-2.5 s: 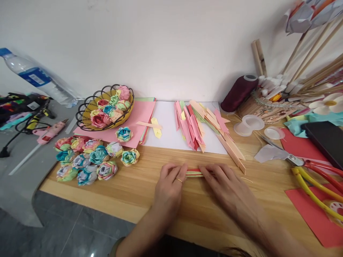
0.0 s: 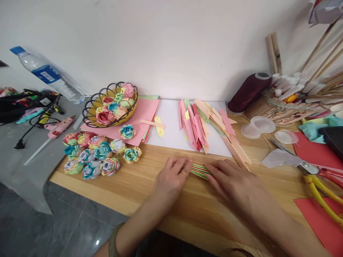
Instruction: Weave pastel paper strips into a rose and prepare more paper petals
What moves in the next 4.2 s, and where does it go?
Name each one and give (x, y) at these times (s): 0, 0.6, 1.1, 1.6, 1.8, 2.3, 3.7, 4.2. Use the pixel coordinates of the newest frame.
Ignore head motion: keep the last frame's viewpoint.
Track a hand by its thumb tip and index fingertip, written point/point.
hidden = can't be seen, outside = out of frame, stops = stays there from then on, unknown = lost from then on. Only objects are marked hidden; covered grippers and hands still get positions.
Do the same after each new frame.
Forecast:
stack of folded red, green and yellow paper petals: (198, 171) (193, 169) (192, 167) (196, 173) (194, 170) (196, 177) (183, 172) (185, 178)
smaller bunch of folded red and green paper petals: hidden hidden hidden hidden hidden hidden (215, 172) (206, 171)
left hand: (185, 171)/(192, 160) (185, 170)/(189, 158) (178, 161)/(183, 154) (198, 172)/(198, 157) (198, 174)/(205, 161) (195, 179)/(210, 173) (175, 157)/(180, 161) (192, 166)/(193, 179)
right hand: (207, 176)/(203, 169) (215, 178)/(199, 164) (208, 172)/(198, 168) (202, 177)/(190, 176) (203, 180)/(191, 167) (212, 190)/(202, 177) (231, 181)/(228, 164) (178, 206)/(213, 157)

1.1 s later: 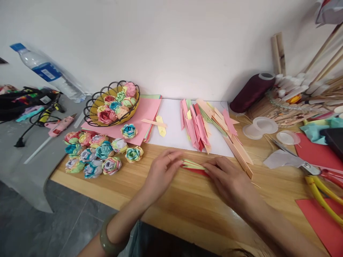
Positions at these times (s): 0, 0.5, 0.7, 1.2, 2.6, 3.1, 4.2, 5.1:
stack of folded red, green and yellow paper petals: (194, 166) (199, 172) (197, 169) (199, 177) (186, 172) (189, 177) (195, 181) (179, 178)
smaller bunch of folded red and green paper petals: hidden hidden hidden hidden (218, 172) (210, 171) (210, 171) (216, 173)
left hand: (180, 161)/(185, 154) (202, 172)/(201, 157) (201, 174)/(208, 161) (200, 179)/(214, 173) (179, 157)/(183, 161) (196, 166)/(197, 179) (206, 167)/(208, 177) (185, 163)/(184, 172)
right hand: (210, 172)/(200, 168) (205, 177)/(192, 175) (206, 180)/(194, 167) (215, 190)/(205, 177) (233, 181)/(231, 164) (181, 206)/(217, 157) (191, 203)/(196, 157) (216, 175)/(217, 158)

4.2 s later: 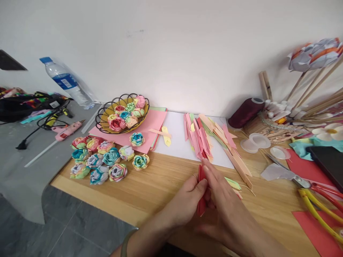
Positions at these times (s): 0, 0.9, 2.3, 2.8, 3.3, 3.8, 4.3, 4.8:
stack of folded red, green and yellow paper petals: (202, 189) (187, 186) (200, 200) (204, 194) (199, 187) (205, 185) stops
smaller bunch of folded red and green paper petals: (232, 186) (219, 183) (220, 183) hidden hidden hidden hidden hidden
left hand: (213, 176)/(214, 186) (193, 172)/(190, 181) (205, 183)/(207, 193) (203, 179)/(213, 179) (204, 185)/(215, 188) (201, 186)/(199, 163) (194, 193)/(203, 178) (196, 190)/(204, 181)
right hand: (196, 213)/(203, 166) (219, 186)/(219, 169) (228, 192)/(220, 192) (208, 192)/(204, 189) (207, 196)/(201, 184) (223, 200)/(208, 177) (216, 193)/(202, 177) (219, 197)/(206, 179)

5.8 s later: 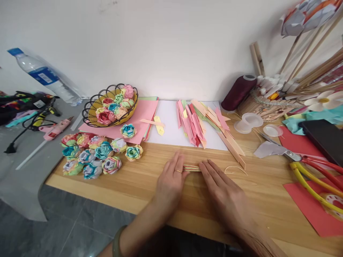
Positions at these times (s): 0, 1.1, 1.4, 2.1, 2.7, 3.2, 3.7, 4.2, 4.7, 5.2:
stack of folded red, green and yellow paper petals: (192, 168) (191, 167) (191, 167) (195, 168) (214, 174) (220, 178) (245, 202) (241, 203) (246, 161) (207, 149)
left hand: (186, 170)/(185, 157) (183, 171)/(184, 157) (187, 171)/(183, 154) (189, 168)/(194, 167) (206, 176)/(204, 175) (235, 176)/(225, 188) (246, 192)/(246, 208) (241, 195)/(245, 210) (244, 174)/(238, 191) (217, 156)/(212, 165)
right hand: (213, 181)/(201, 165) (207, 177)/(202, 161) (208, 178)/(201, 162) (213, 178)/(202, 163) (228, 169)/(215, 175) (234, 169)/(224, 175) (256, 196)/(250, 195) (254, 206)/(252, 200) (248, 169)/(251, 176) (240, 165)/(232, 161)

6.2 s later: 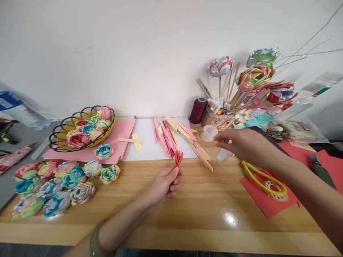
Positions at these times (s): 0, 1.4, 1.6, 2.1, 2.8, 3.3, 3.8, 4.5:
stack of folded red, green and yellow paper petals: (177, 164) (176, 165) (176, 163) (177, 165) (177, 166) (178, 167) (180, 168) (185, 175)
clear plastic thread spool: (209, 133) (221, 141) (223, 131) (221, 144) (210, 138) stops
white paper scrap: (225, 154) (225, 154) (225, 154) (225, 154) (253, 163) (261, 155) stops
thin yellow string: (202, 177) (202, 177) (202, 177) (202, 177) (202, 177) (227, 175) (230, 173) hidden
left hand: (183, 166)/(181, 175) (183, 167)/(179, 177) (182, 166)/(178, 175) (183, 167)/(179, 177) (184, 169)/(180, 179) (185, 170)/(181, 180) (187, 172)/(183, 181) (192, 180)/(187, 188)
right hand: (217, 145)/(214, 144) (227, 143)/(223, 134) (228, 134)/(226, 124) (224, 145)/(219, 137) (247, 160)/(241, 157) (230, 170)/(228, 173) (235, 172)/(231, 172) (221, 173)/(221, 177)

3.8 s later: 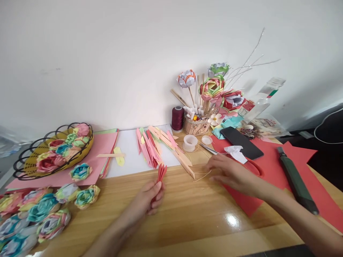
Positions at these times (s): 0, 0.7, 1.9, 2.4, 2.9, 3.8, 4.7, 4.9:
stack of folded red, green and yellow paper petals: (160, 177) (166, 184) hidden hidden (181, 218) (165, 157) (162, 156) (166, 157)
left hand: (166, 181)/(165, 190) (171, 189)/(169, 197) unknown
right hand: (212, 173)/(210, 174) (201, 176)/(202, 180) (231, 122)/(234, 122) (214, 113)/(215, 115) (189, 94)/(192, 99) (159, 163)/(166, 165) (169, 168)/(171, 173) (166, 165)/(168, 169)

